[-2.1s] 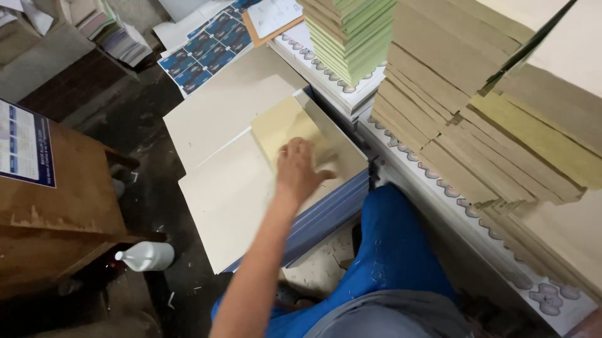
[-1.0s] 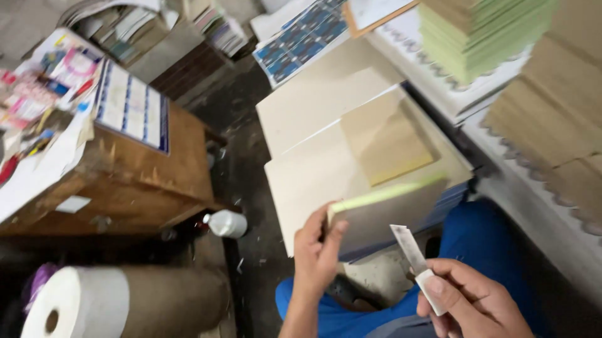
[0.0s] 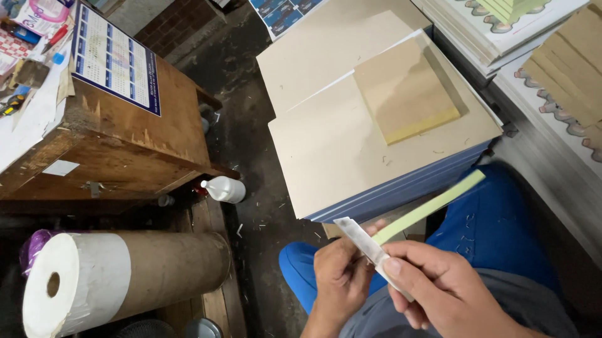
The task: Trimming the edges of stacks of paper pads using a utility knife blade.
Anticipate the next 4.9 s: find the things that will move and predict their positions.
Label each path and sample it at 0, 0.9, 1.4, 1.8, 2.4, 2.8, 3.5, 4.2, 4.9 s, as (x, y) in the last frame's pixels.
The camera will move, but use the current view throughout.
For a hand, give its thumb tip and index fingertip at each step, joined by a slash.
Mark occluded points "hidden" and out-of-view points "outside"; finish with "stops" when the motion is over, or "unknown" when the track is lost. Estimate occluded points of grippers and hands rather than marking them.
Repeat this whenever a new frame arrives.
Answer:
utility knife blade with white handle: (373, 253) (385, 273) (381, 275) (369, 266) (385, 233) (377, 231) (402, 233) (473, 265) (416, 232)
tan-covered paper pad with green edge: (419, 212) (376, 196) (373, 195) (385, 203) (406, 204) (417, 209) (393, 200) (365, 216) (369, 183)
left hand: (370, 253)/(373, 229) (342, 238)/(329, 220) (344, 238)/(332, 220) (364, 245)/(353, 228) (363, 240)/(356, 224) (363, 239)/(357, 221) (362, 245)/(368, 213) (316, 206)/(316, 189) (313, 202)/(309, 188)
right hand: (392, 267)/(378, 263) (398, 289)/(385, 282) (393, 292)/(379, 282) (381, 277)/(365, 275) (406, 236)/(399, 256) (402, 235)/(388, 245) (385, 252)/(388, 221) (452, 273)/(434, 275) (386, 245)/(384, 253)

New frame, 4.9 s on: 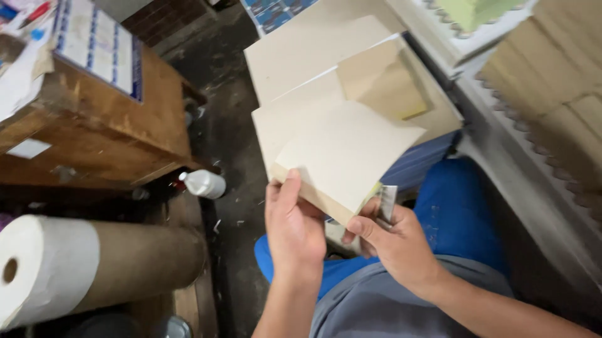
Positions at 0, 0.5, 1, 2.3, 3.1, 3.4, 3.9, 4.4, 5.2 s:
utility knife blade with white handle: (387, 207) outside hidden hidden hidden (472, 239) (477, 211) (468, 215) (400, 242)
tan-covered paper pad with green edge: (346, 158) (587, 230) outside outside hidden hidden hidden hidden hidden
tan-covered paper pad with green edge: (384, 83) (384, 83) (384, 83) (384, 83) (384, 83) (384, 83) (412, 54) (415, 100) (395, 201)
right hand: (358, 217)/(356, 226) outside/(535, 250) outside unknown

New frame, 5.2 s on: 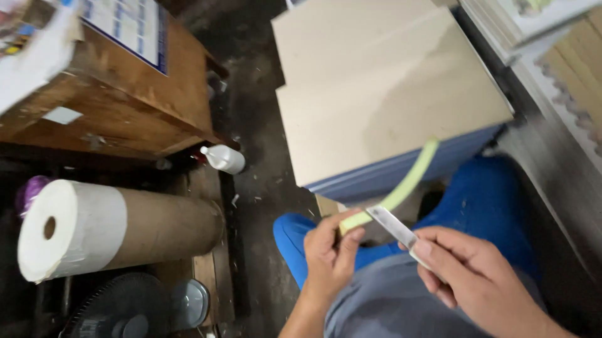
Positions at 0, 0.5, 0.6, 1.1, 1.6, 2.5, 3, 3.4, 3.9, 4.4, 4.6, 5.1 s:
utility knife blade with white handle: (401, 233) (393, 237) (392, 236) (387, 231) (400, 255) (397, 243) (415, 227) (401, 212) (407, 213) (407, 201) (396, 219) (402, 214)
tan-covered paper pad with green edge: (400, 192) (406, 176) (403, 175) (404, 170) (400, 148) (434, 148) (443, 155) (497, 173) (454, 170) (458, 169) (464, 168) (526, 176)
left hand: (359, 227)/(356, 213) (367, 225)/(367, 207) (366, 225)/(368, 207) (367, 226)/(364, 210) (368, 219)/(362, 197) (382, 220)/(375, 197) (384, 219)/(380, 198) (387, 226)/(388, 206) (378, 220)/(377, 200) (379, 223)/(377, 206) (381, 223)/(375, 207) (394, 228)/(393, 211)
right hand: (425, 247)/(415, 248) (417, 250)/(405, 253) (414, 250)/(402, 254) (408, 243)/(396, 248) (413, 258)/(404, 266) (406, 253)/(391, 258) (423, 239)/(409, 248) (420, 217)/(405, 232) (428, 228)/(416, 240) (427, 216)/(416, 224) (415, 227)/(406, 239) (420, 223)/(412, 243)

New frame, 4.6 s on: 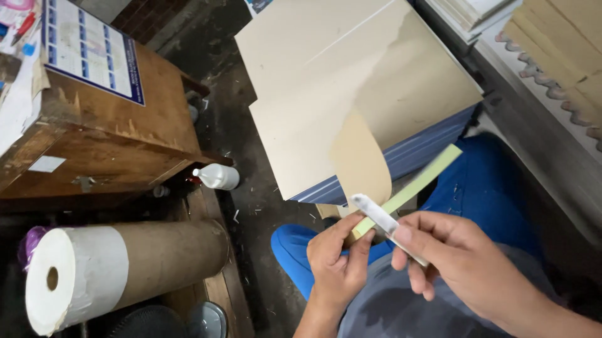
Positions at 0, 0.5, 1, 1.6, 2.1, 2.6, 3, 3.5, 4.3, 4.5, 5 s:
utility knife blade with white handle: (386, 223) (390, 219) (389, 218) (400, 248) (421, 177) (441, 111) (413, 122) (373, 138) (350, 211) (338, 212) (336, 220)
tan-covered paper pad with green edge: (406, 192) (427, 201) (421, 194) (425, 193) (398, 208) (379, 196) (375, 211) (410, 231) (355, 196) (365, 210) (367, 206)
left hand: (371, 231)/(362, 215) (384, 234)/(379, 217) (380, 231)/(379, 212) (377, 229)/(383, 206) (384, 232)/(382, 214) (331, 243)/(334, 188) (344, 188)/(351, 171) (362, 196)/(368, 173) (313, 223)/(305, 208) (323, 228)/(313, 213) (321, 228)/(315, 215)
right hand: (405, 229)/(399, 243) (409, 226)/(405, 247) (408, 229)/(399, 243) (428, 260)/(424, 272) (413, 210)/(414, 174) (413, 130)/(397, 133) (393, 140)/(373, 148) (363, 171)/(361, 180) (371, 222)/(362, 243) (363, 219)/(350, 238) (364, 232)/(366, 256)

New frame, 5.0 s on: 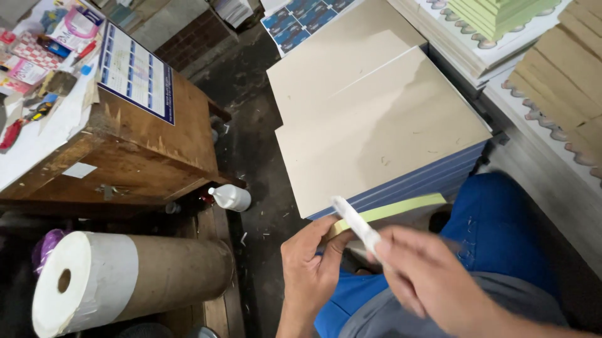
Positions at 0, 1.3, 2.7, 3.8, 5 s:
utility knife blade with white handle: (359, 227) hidden hidden (390, 130) (334, 151)
left hand: (347, 232)/(341, 219) outside outside (305, 217)/(286, 208) unknown
right hand: (386, 240)/(385, 264) outside unknown

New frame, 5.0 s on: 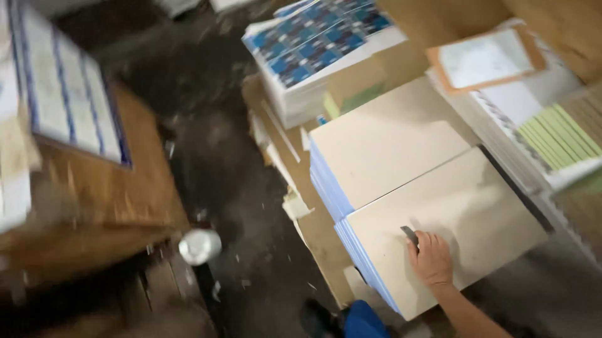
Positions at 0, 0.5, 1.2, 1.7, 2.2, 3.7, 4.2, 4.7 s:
utility knife blade with white handle: (411, 237) (424, 250) (357, 195) (318, 180) (369, 183) hidden hidden hidden
right hand: (410, 245)/(418, 235) (419, 249)/(430, 254) (349, 194)/(359, 196) (308, 183)/(318, 185) (357, 187)/(370, 189) (404, 120)/(400, 119) (401, 114)/(402, 124) (385, 108)/(394, 119)

